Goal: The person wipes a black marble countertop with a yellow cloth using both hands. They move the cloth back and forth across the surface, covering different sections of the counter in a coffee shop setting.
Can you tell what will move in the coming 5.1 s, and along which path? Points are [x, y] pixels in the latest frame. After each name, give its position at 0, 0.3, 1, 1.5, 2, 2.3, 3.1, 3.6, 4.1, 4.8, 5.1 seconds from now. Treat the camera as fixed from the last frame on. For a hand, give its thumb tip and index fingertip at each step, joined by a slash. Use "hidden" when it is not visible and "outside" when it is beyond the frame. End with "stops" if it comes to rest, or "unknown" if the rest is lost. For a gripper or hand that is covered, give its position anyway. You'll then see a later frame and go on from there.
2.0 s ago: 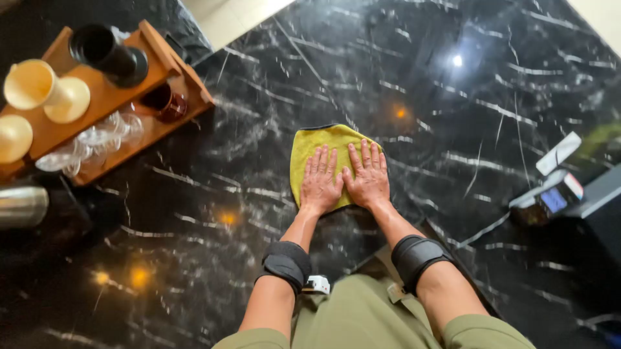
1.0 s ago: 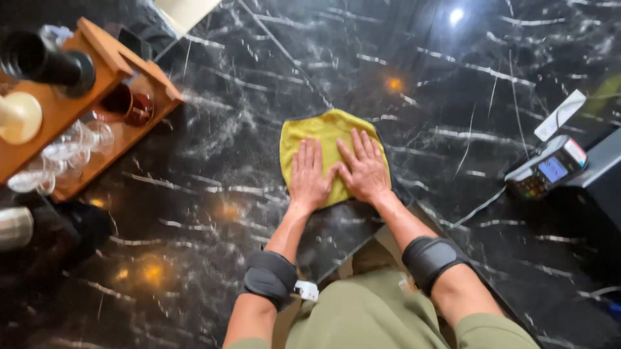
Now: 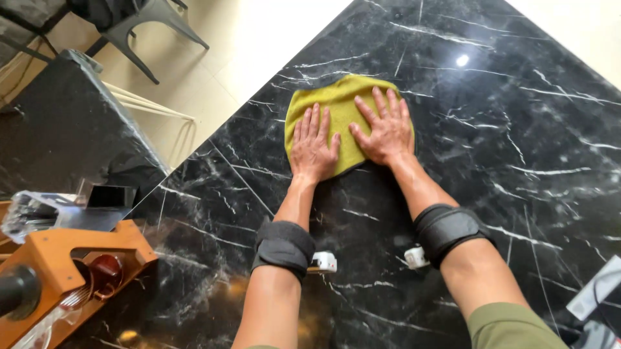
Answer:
yellow cloth with dark trim: [347, 126] [350, 75] [322, 155] [255, 299] outside outside outside outside outside outside outside
left hand: [338, 135]/[325, 107] [343, 86]/[329, 58] [321, 166]/[303, 139] [255, 310]/[231, 288] outside outside outside outside outside outside outside
right hand: [351, 127]/[358, 98] [351, 71]/[360, 44] [324, 159]/[334, 127] [260, 302]/[263, 269] outside outside outside outside outside outside outside

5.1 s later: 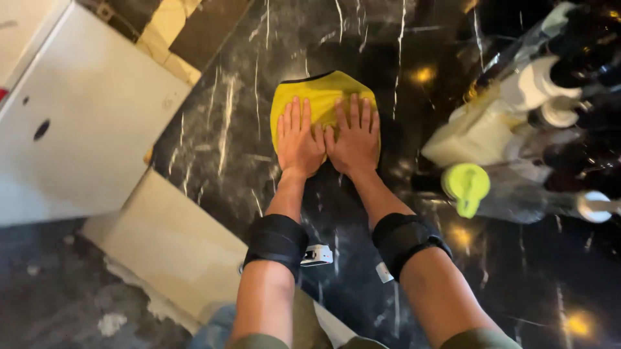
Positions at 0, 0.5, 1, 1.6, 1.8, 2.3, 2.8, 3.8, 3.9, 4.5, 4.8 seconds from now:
yellow cloth with dark trim: [325, 119] [324, 67] [278, 135] [297, 164] [335, 127] [418, 46] [468, 13] [343, 220] [323, 217] [361, 251] [427, 294]
left hand: [320, 126]/[304, 98] [315, 72]/[312, 41] [270, 142]/[272, 112] [287, 168]/[300, 140] [323, 131]/[339, 104] [407, 53]/[425, 27] [455, 20]/outside [329, 220]/[354, 203] [305, 220]/[331, 201] [345, 254]/[374, 237] [410, 289]/[446, 276]
right hand: [327, 130]/[339, 100] [321, 75]/[344, 53] [275, 147]/[300, 127] [291, 175]/[318, 157] [329, 139]/[358, 124] [413, 61]/[443, 47] [462, 27]/[498, 14] [335, 227]/[369, 231] [314, 229]/[347, 231] [363, 258]/[394, 262] [428, 301]/[463, 308]

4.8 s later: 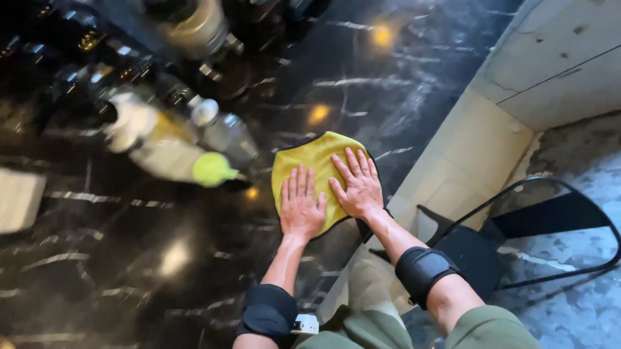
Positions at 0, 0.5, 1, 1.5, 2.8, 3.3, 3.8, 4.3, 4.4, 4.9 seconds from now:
yellow cloth with dark trim: [325, 182] [375, 86] [385, 23] outside outside outside outside outside outside [355, 128]
left hand: [323, 196]/[309, 168] [369, 97]/[356, 68] [383, 32]/[372, 6] outside outside outside outside outside outside [365, 134]/[340, 141]
right hand: [331, 182]/[335, 155] [386, 88]/[388, 65] [390, 31]/[398, 8] outside outside outside outside outside outside [364, 128]/[342, 110]

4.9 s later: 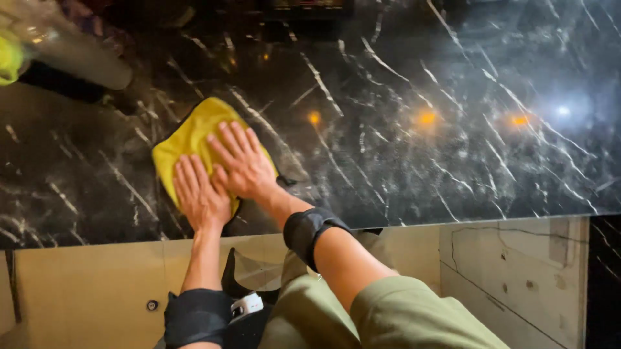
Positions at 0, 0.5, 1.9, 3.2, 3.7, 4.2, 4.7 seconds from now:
yellow cloth with dark trim: [213, 160] [383, 153] [261, 158] outside outside outside outside
left hand: [217, 173]/[192, 155] [377, 169]/[361, 145] [257, 179]/[238, 151] outside outside outside outside
right hand: [217, 167]/[212, 135] [394, 162]/[399, 133] [270, 160]/[271, 126] outside outside outside outside

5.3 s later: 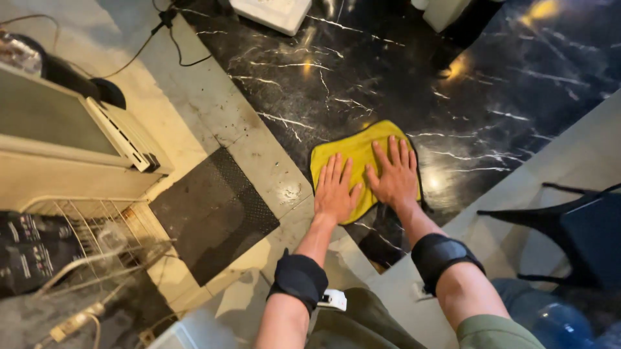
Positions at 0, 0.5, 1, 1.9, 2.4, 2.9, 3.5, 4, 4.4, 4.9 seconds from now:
yellow cloth with dark trim: [363, 171] [344, 79] [344, 21] [362, 21] [431, 155] [371, 191] [357, 195] [412, 194] [448, 184] [476, 168]
left hand: [360, 186]/[348, 158] [338, 94]/[333, 68] [337, 35]/[334, 9] [360, 30]/[352, 6] [425, 162]/[430, 137] [357, 195]/[372, 170] [340, 197]/[358, 176] [406, 202]/[426, 178] [462, 199]/[483, 177] [485, 176]/[504, 152]
right hand: [368, 168]/[375, 142] [344, 82]/[356, 58] [342, 22]/[349, 0] [365, 27]/[374, 6] [434, 159]/[455, 144] [375, 198]/[402, 190] [356, 203]/[383, 203] [426, 197]/[461, 207] [445, 197]/[463, 194] [490, 170]/[486, 171]

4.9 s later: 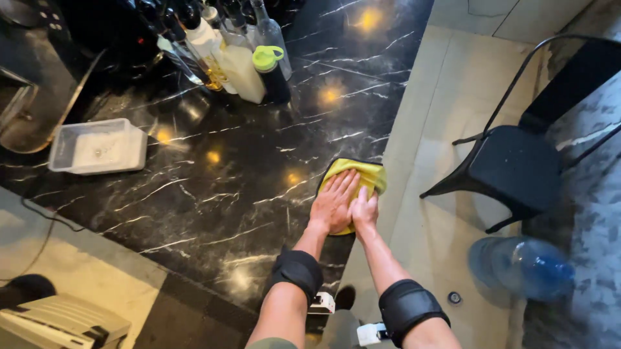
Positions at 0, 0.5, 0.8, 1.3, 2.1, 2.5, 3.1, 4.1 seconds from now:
yellow cloth with dark trim: [351, 193] [369, 132] [381, 95] [402, 36] outside outside outside outside
left hand: [355, 200]/[356, 173] [379, 127]/[373, 102] [391, 89]/[385, 66] [413, 30]/[407, 9] outside outside outside outside
right hand: [364, 187]/[369, 185] [384, 128]/[395, 132] [395, 94]/[403, 97] [415, 35]/[422, 40] outside outside outside outside

